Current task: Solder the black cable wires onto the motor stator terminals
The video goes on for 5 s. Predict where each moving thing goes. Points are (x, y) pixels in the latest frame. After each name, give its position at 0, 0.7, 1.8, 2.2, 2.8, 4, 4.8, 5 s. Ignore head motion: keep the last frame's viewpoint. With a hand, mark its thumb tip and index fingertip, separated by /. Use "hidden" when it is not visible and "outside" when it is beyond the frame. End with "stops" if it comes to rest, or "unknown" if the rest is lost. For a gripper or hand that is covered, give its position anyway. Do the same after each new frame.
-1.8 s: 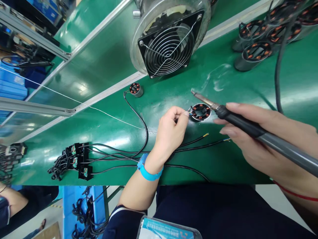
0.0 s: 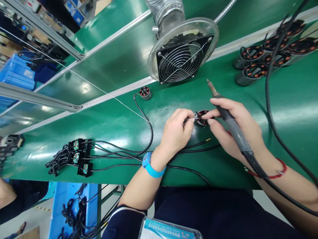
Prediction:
soldering iron: (230, 121) (219, 122) (256, 146) (255, 147) (255, 128) (218, 120) (214, 122) (215, 120)
black cable: (170, 159) (173, 158) (147, 158) (148, 157) (147, 159) (173, 158) stops
left hand: (190, 119)/(193, 123) (188, 118)/(190, 120) (191, 119)/(193, 120) (191, 118)/(193, 119) (191, 118)/(194, 120) (189, 117)/(191, 117) stops
right hand: (208, 119)/(206, 101) (202, 119)/(195, 105) (230, 138)/(231, 132) (230, 138)/(229, 130) (223, 119)/(215, 109) (197, 122)/(192, 106) (197, 123)/(195, 106) (196, 120)/(197, 104)

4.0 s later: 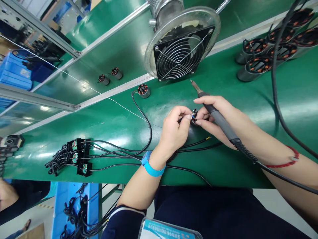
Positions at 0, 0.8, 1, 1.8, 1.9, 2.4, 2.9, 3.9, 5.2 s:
soldering iron: (219, 118) (215, 120) (216, 118) (220, 118) (220, 118) (223, 116) (224, 118) (209, 119) (204, 119)
motor stator with copper coils: (197, 118) (197, 118) (196, 118) (202, 129) (202, 129) (202, 129) (198, 124) (200, 126) (193, 122)
left hand: (189, 115)/(191, 116) (187, 115)/(189, 115) (187, 115)/(188, 115) (196, 115)/(188, 121) (198, 115)/(188, 122) (196, 114)/(187, 121) (184, 112)/(183, 118) (191, 115)/(186, 120) (185, 114)/(181, 119)
right hand: (197, 120)/(192, 104) (196, 121)/(194, 104) (196, 119)/(196, 101) (198, 117)/(195, 103) (198, 118)/(193, 104) (197, 116)/(196, 97) (201, 117)/(202, 101) (192, 117)/(183, 108) (193, 118)/(183, 106)

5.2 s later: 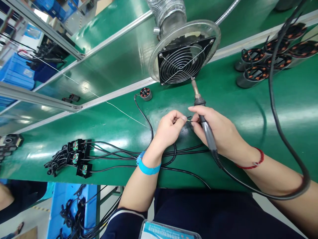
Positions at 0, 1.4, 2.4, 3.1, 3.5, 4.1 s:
soldering iron: (205, 123) (205, 125) (206, 124) (210, 121) (209, 122) (222, 121)
motor stator with copper coils: (194, 125) (193, 126) (194, 125) (195, 126) (194, 124) (138, 92)
black cable: (174, 157) (174, 157) (174, 158) (175, 157) (175, 158) (148, 137)
left hand: (186, 117)/(183, 122) (186, 116)/(182, 122) (184, 116)/(182, 121) (180, 115)/(181, 120) (187, 119)/(185, 124) (133, 92)/(135, 95)
right hand: (194, 122)/(185, 110) (193, 121)/(185, 110) (191, 121)/(187, 107) (191, 120)/(192, 103) (194, 117)/(191, 105) (203, 117)/(201, 102)

